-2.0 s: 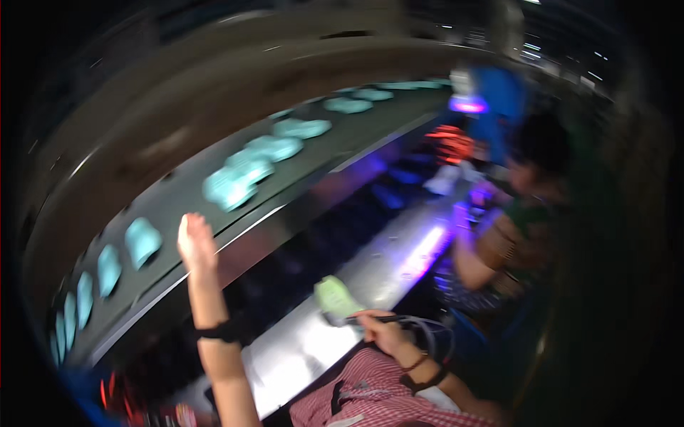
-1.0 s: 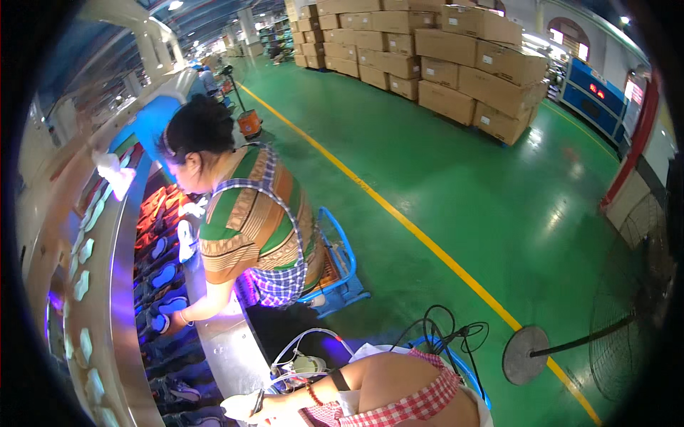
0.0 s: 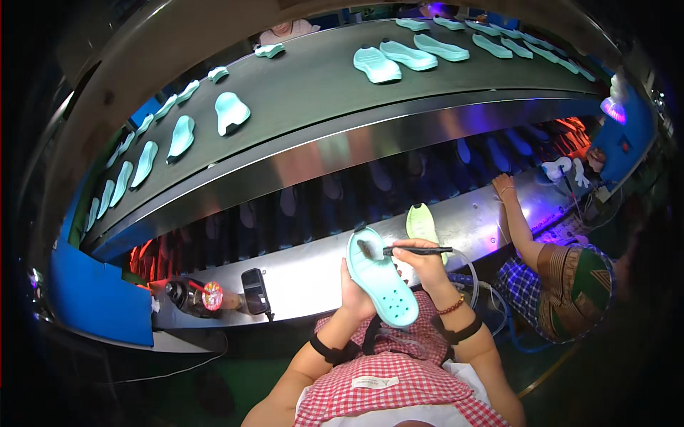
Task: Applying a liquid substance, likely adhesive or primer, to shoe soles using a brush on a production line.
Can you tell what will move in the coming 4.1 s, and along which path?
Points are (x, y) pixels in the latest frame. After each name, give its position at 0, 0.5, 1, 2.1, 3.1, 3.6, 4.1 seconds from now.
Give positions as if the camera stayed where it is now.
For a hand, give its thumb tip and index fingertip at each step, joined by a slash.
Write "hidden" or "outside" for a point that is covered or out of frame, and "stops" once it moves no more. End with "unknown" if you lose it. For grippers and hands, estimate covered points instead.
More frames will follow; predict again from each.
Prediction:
black glue brush with feed tube: (406, 251) (406, 285) (406, 303) (412, 291) (432, 299) (411, 277) (402, 301)
turquoise shoe sole: (381, 278) (362, 277) (349, 268) (370, 246) (376, 278) (363, 281) (345, 268)
left hand: (343, 259)/(386, 251) (326, 257)/(365, 247) (310, 255)/(358, 241) (330, 260)/(362, 254) (335, 274)/(360, 270) (317, 259)/(367, 247) (297, 256)/(345, 230)
right hand: (396, 254)/(393, 247) (395, 293)/(389, 282) (393, 310)/(386, 299) (398, 303)/(389, 291) (424, 312)/(415, 303) (399, 289)/(395, 278) (387, 305)/(382, 295)

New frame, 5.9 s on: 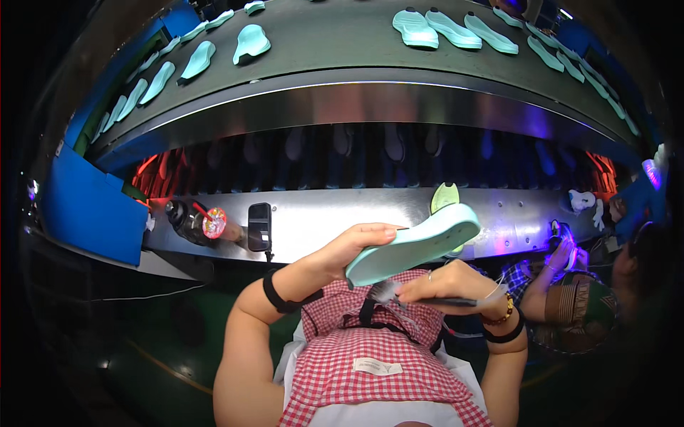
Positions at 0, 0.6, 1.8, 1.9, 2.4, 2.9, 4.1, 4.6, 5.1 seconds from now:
black glue brush with feed tube: (427, 299) (443, 280) (471, 251) (469, 253) (463, 251) (476, 241) (424, 268) (453, 242) (449, 271)
turquoise shoe sole: (413, 247) (388, 245) (294, 28) stops
turquoise shoe sole: (415, 29) (415, 29) (415, 29) (411, 11) (461, 38) (411, 193) (397, 227) (420, 239) (409, 226)
left hand: (392, 232)/(408, 235) (376, 237)/(388, 237) (412, 47)/(379, 20) (431, 60)/(400, 28) (410, 59)/(401, 54) (339, 165)/(391, 173) (353, 206)/(390, 205) (367, 209)/(409, 208) (355, 199)/(413, 203)
right hand: (421, 306)/(410, 298) (438, 285)/(423, 275) (467, 247)/(460, 238) (465, 249)/(459, 241) (464, 251)/(459, 240) (468, 244)/(472, 230) (409, 268)/(406, 256) (431, 252)/(427, 241) (437, 273)/(434, 259)

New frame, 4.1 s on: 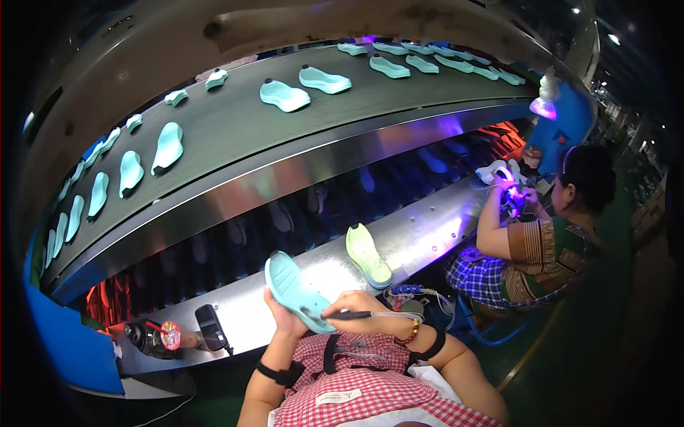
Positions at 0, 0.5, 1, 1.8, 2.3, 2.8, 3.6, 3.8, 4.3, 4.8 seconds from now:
black glue brush with feed tube: (347, 315) (358, 282) (360, 310) (358, 304) (354, 306) (379, 308) (353, 293) (345, 325) (355, 295) (342, 298)
turquoise shoe sole: (298, 291) (316, 295) (297, 289) (266, 274) (319, 262) (330, 301) (298, 296) (289, 288) (274, 275) (274, 255)
left hand: (267, 286)/(298, 272) (275, 284)/(311, 269) (260, 280)/(309, 264) (220, 277)/(272, 249) (285, 283)/(313, 273) (308, 296)/(329, 304) (261, 279)/(310, 266) (249, 282)/(295, 263) (237, 276)/(280, 250) (255, 282)/(286, 254)
right hand: (332, 321)/(325, 311) (340, 300)/(333, 292) (350, 316)/(340, 305) (352, 319)/(342, 310) (348, 319)/(337, 308) (373, 322)/(357, 318) (343, 303)/(337, 294) (337, 326)/(328, 318) (345, 321)/(335, 308) (342, 304)/(334, 296)

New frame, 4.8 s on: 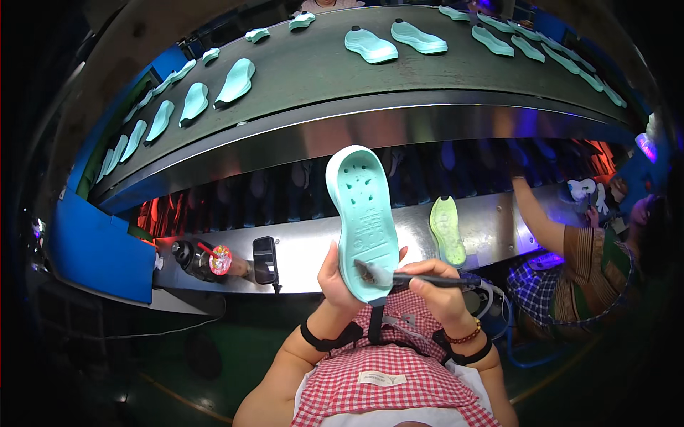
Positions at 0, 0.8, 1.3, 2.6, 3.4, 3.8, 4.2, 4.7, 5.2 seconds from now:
black glue brush with feed tube: (415, 280) (421, 314) (429, 306) (475, 251) (478, 253) (447, 259) (432, 234) (435, 243) (449, 266)
turquoise shoe sole: (363, 224) (383, 214) (408, 269) (302, 54) stops
turquoise shoe sole: (371, 45) (371, 45) (371, 45) (371, 45) (403, 77) (409, 253) (415, 256) (411, 249) (395, 226)
left hand: (329, 239)/(370, 217) (347, 219)/(384, 213) (391, 256)/(405, 258) (328, 70)/(341, 70) (346, 146)/(344, 130) (370, 248)/(407, 247) (372, 239)/(413, 235) (365, 231)/(409, 227) (330, 226)/(386, 214)
right hand: (412, 286)/(407, 275) (409, 321)/(404, 309) (431, 312)/(417, 309) (482, 253)/(476, 245) (473, 258)/(473, 246) (445, 266)/(441, 253) (417, 241)/(415, 231) (421, 252)/(416, 240) (427, 283)/(421, 267)

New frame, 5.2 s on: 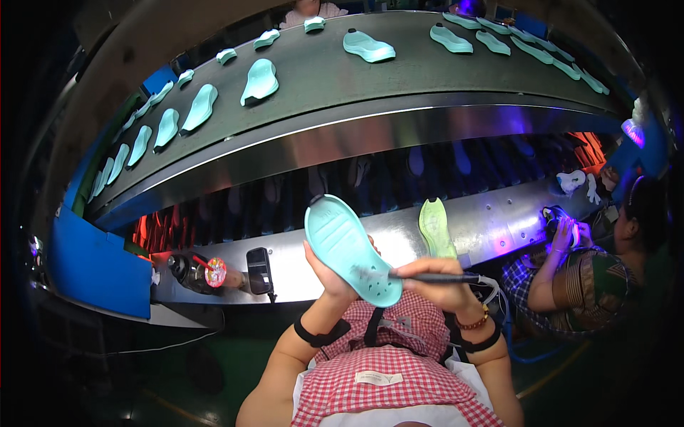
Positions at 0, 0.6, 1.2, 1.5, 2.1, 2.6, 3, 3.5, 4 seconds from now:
black glue brush with feed tube: (422, 276) (421, 275) (439, 296) (445, 287) (443, 292) (424, 305) (432, 272) (429, 274) (436, 267)
turquoise shoe sole: (351, 251) (345, 236) (410, 267) (398, 273) (353, 255) (360, 256) (359, 239) (376, 229) (377, 213)
left hand: (306, 242)/(358, 228) (299, 235)/(358, 217) (376, 256)/(397, 263) (369, 260)/(387, 269) (307, 231)/(356, 228) (313, 237)/(365, 225) (308, 228)/(362, 209) (337, 246)/(381, 224) (341, 230)/(380, 213)
right hand: (401, 294)/(394, 280) (412, 285)/(405, 273) (426, 312)/(415, 301) (438, 304)/(425, 297) (429, 302)/(424, 287) (412, 312)/(407, 300) (418, 289)/(412, 275) (425, 279)/(419, 268) (421, 283)/(414, 269)

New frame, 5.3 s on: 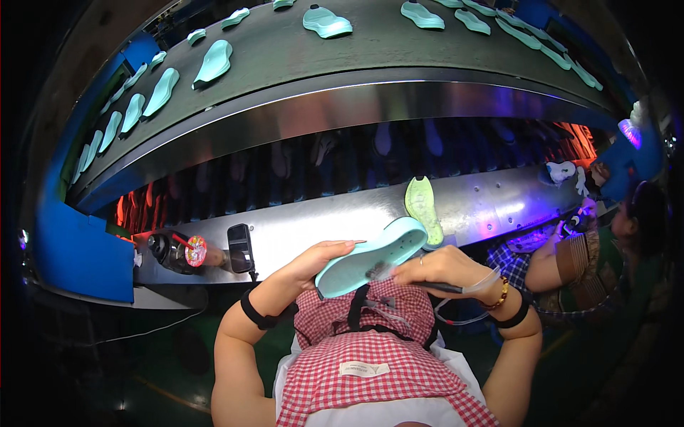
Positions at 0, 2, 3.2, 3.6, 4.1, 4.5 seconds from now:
black glue brush with feed tube: (417, 280) (429, 246) (474, 229) (423, 231) (391, 247) (418, 243)
turquoise shoe sole: (371, 257) (270, 42) stops
turquoise shoe sole: (327, 21) (327, 21) (379, 93) (388, 236) (370, 227) (388, 241)
left hand: (355, 243)/(369, 247) (291, 34)/(317, 51) (396, 150)/(393, 122) (347, 214)/(397, 215) (335, 216)/(372, 208) (343, 215)/(386, 210)
right hand: (418, 292)/(401, 287) (432, 244)/(425, 238) (475, 234)/(476, 219) (420, 234)/(416, 222) (385, 252)/(383, 238) (401, 250)/(399, 238)

